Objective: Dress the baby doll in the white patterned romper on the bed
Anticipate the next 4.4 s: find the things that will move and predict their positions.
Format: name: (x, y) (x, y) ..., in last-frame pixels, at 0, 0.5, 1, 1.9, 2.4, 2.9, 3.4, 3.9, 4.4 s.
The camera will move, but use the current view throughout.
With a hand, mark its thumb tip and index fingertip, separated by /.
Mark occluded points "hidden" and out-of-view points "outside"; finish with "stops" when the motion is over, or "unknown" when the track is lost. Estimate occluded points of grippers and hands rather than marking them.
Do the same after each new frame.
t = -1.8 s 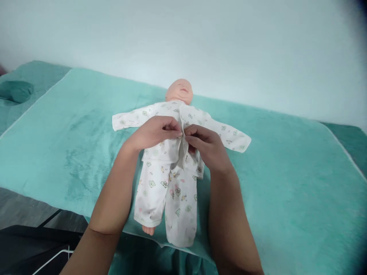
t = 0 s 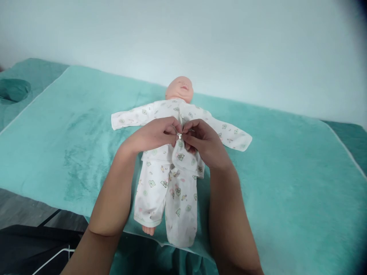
baby doll in white patterned romper: (173, 150) (173, 149) (174, 150) (173, 148) (174, 147) (174, 146) (174, 144) (174, 162) (172, 162)
left hand: (174, 139)/(180, 136) (175, 136)/(175, 140) (163, 110)/(163, 118) (144, 121)/(146, 107) (117, 126)/(114, 117) (108, 124)/(110, 111) (118, 133)/(120, 118) (134, 227)/(142, 209) (152, 218)/(148, 198)
right hand: (182, 135)/(186, 132) (179, 136)/(184, 133) (199, 124)/(201, 122) (203, 123)/(206, 113) (236, 142)/(243, 139) (244, 136)/(247, 130) unknown

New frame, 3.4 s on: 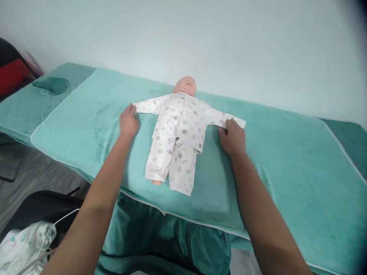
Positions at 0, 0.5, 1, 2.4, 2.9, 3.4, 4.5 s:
left hand: (135, 118)/(137, 107) (146, 182)/(152, 170) (160, 179)/(157, 164) (142, 181)/(143, 180) (158, 139)/(158, 131) (169, 136)/(166, 122) (137, 116)/(132, 104)

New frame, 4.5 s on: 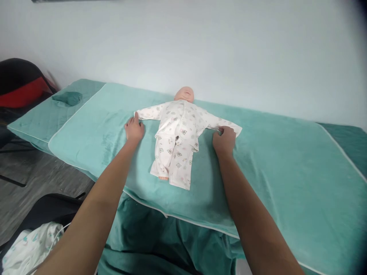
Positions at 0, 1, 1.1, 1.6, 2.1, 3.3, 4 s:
left hand: (141, 124)/(137, 113) (134, 116)/(135, 108) (135, 115)/(136, 108) (140, 116)/(141, 109) (139, 118)/(141, 110) (136, 132)/(133, 125) (164, 181)/(170, 173)
right hand: (217, 133)/(218, 128) (220, 134)/(223, 127) (220, 133)/(222, 125) (212, 127)/(221, 121) (217, 126)/(227, 122) (220, 143)/(231, 136) (199, 202)/(207, 185)

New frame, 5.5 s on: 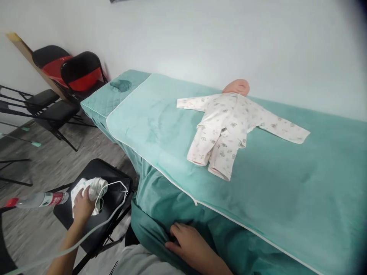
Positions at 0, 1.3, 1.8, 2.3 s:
crumpled white garment with teal print: (89, 193) (158, 229) (240, 186) (303, 162)
left hand: (96, 196)/(88, 187) (156, 224)/(156, 206) (184, 185)/(185, 171) (202, 142)/(206, 140)
right hand: (167, 244)/(172, 241) outside/(147, 239) (236, 176)/(232, 163) (334, 143)/(348, 144)

